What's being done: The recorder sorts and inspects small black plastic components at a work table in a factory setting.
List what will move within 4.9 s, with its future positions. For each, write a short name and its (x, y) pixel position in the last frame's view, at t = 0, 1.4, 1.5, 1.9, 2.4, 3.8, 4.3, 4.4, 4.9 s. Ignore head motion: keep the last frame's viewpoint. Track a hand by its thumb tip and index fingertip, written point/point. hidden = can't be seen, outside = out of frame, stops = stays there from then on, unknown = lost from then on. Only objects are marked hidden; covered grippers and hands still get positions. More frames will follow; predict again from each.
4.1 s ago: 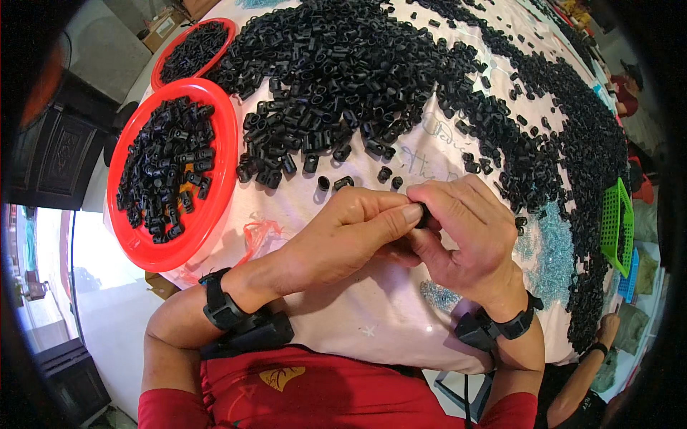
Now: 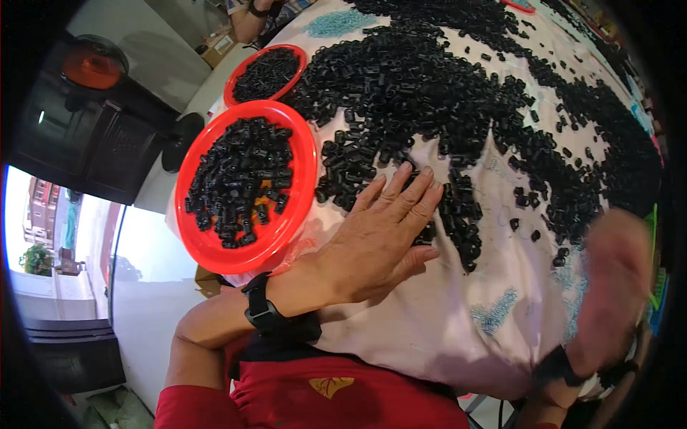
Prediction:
left hand: (425, 253)/(438, 186) (409, 311)/(405, 218) (398, 308)/(389, 214) (396, 292)/(404, 237) (412, 254)/(430, 218) (94, 419)/(83, 411) unknown
right hand: (613, 277)/(604, 251) (494, 214)/(484, 190) (495, 211)/(488, 197) (511, 249)/(512, 247) (521, 218)/(518, 211) unknown

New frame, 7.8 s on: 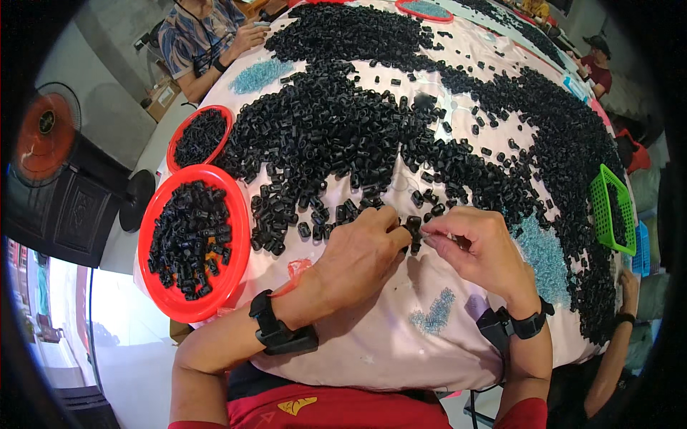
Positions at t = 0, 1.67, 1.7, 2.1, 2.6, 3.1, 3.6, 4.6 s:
black plastic cord lock housing: hidden (404, 255) (404, 255) (375, 222) (402, 250) stops
left hand: (400, 256)/(405, 238) (393, 252)/(405, 246) (393, 252)/(406, 246) (361, 224)/(375, 217) (391, 249)/(406, 242) (397, 255)/(405, 245) (397, 257)/(402, 247) (399, 263)/(406, 254)
right hand: (432, 244)/(429, 232) (422, 260)/(412, 244) (422, 260)/(412, 243) (429, 255)/(425, 242) (425, 254)/(413, 235) (421, 253)/(410, 233) (421, 255)/(409, 236) (418, 257)/(409, 241)

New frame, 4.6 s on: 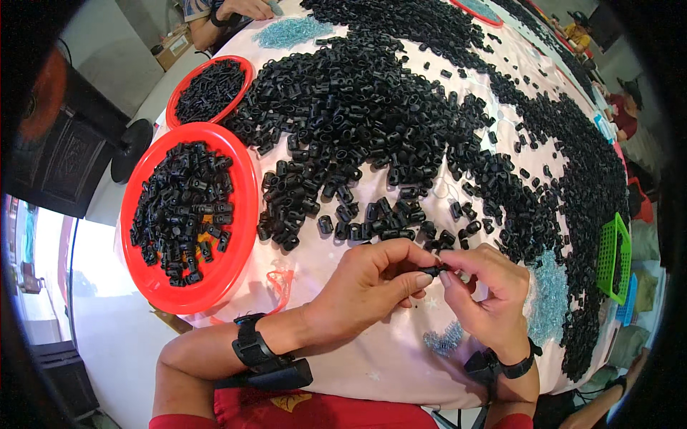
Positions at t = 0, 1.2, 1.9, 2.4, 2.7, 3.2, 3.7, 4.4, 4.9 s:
black plastic cord lock housing: (430, 271) hidden (440, 272) (439, 274) (439, 282) hidden hidden hidden hidden
left hand: (426, 279)/(433, 269) (437, 273)/(438, 272) (429, 264)/(445, 275) (427, 268)/(444, 287) (439, 286)/(448, 300) (171, 189)/(206, 182) (351, 354)/(354, 353) (385, 284)/(386, 274) (398, 279)/(404, 263)
right hand: (448, 276)/(444, 258) (436, 288)/(442, 257) (434, 282)/(442, 246) (432, 280)/(437, 250) (435, 284)/(431, 261) (438, 337)/(437, 321) (456, 300)/(460, 291) (446, 295)/(447, 285) (444, 287)/(444, 281)

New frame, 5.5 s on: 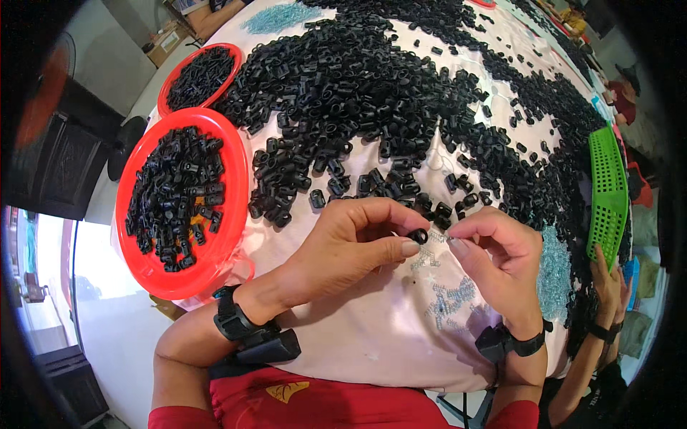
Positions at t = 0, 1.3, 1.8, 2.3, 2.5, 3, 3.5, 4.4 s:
black plastic cord lock housing: (419, 236) (395, 191) (414, 229) (402, 207) (408, 217) (417, 232) (416, 234) (418, 241)
small black plastic plunger: hidden hidden hidden (423, 239) (429, 236) (439, 232) (435, 235) (428, 236)
left hand: (413, 251)/(423, 228) (386, 201)/(396, 185) (413, 238)/(418, 221) (399, 217)/(402, 198) (405, 226)/(411, 209) (415, 243)/(420, 227) (415, 242)/(421, 226) (414, 250)/(418, 235)
right hand: (454, 245)/(451, 233) (451, 224)/(440, 203) (434, 233)/(425, 217) (427, 245)/(420, 232) (428, 245)/(429, 232) (440, 240)/(437, 219) (434, 245)/(434, 226) (435, 247)/(433, 234)

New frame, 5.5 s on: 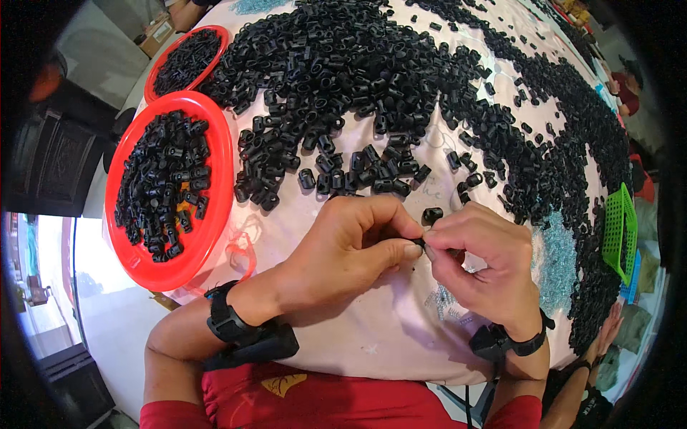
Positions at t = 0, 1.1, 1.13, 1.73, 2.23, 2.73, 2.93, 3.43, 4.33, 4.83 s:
black plastic cord lock housing: (419, 243) (421, 231) (418, 228) (419, 225) (428, 229) (432, 230) (441, 229) hidden hidden hidden
left hand: (411, 253)/(417, 245) (413, 241)/(416, 231) (413, 236)/(416, 227) (415, 226)/(421, 229) (422, 220)/(437, 233) (414, 213)/(437, 235) (400, 199)/(425, 220) (437, 233)/(453, 251) (291, 197)/(320, 195) (395, 247)/(401, 230)
right hand: (436, 254)/(436, 241) (438, 243)/(433, 230) (437, 239)/(432, 225) (414, 254)/(420, 208) (421, 247)/(426, 202) (425, 240)/(433, 202) (426, 241)/(437, 203) (437, 240)/(439, 211) (453, 254)/(449, 243) (454, 261)/(456, 253)

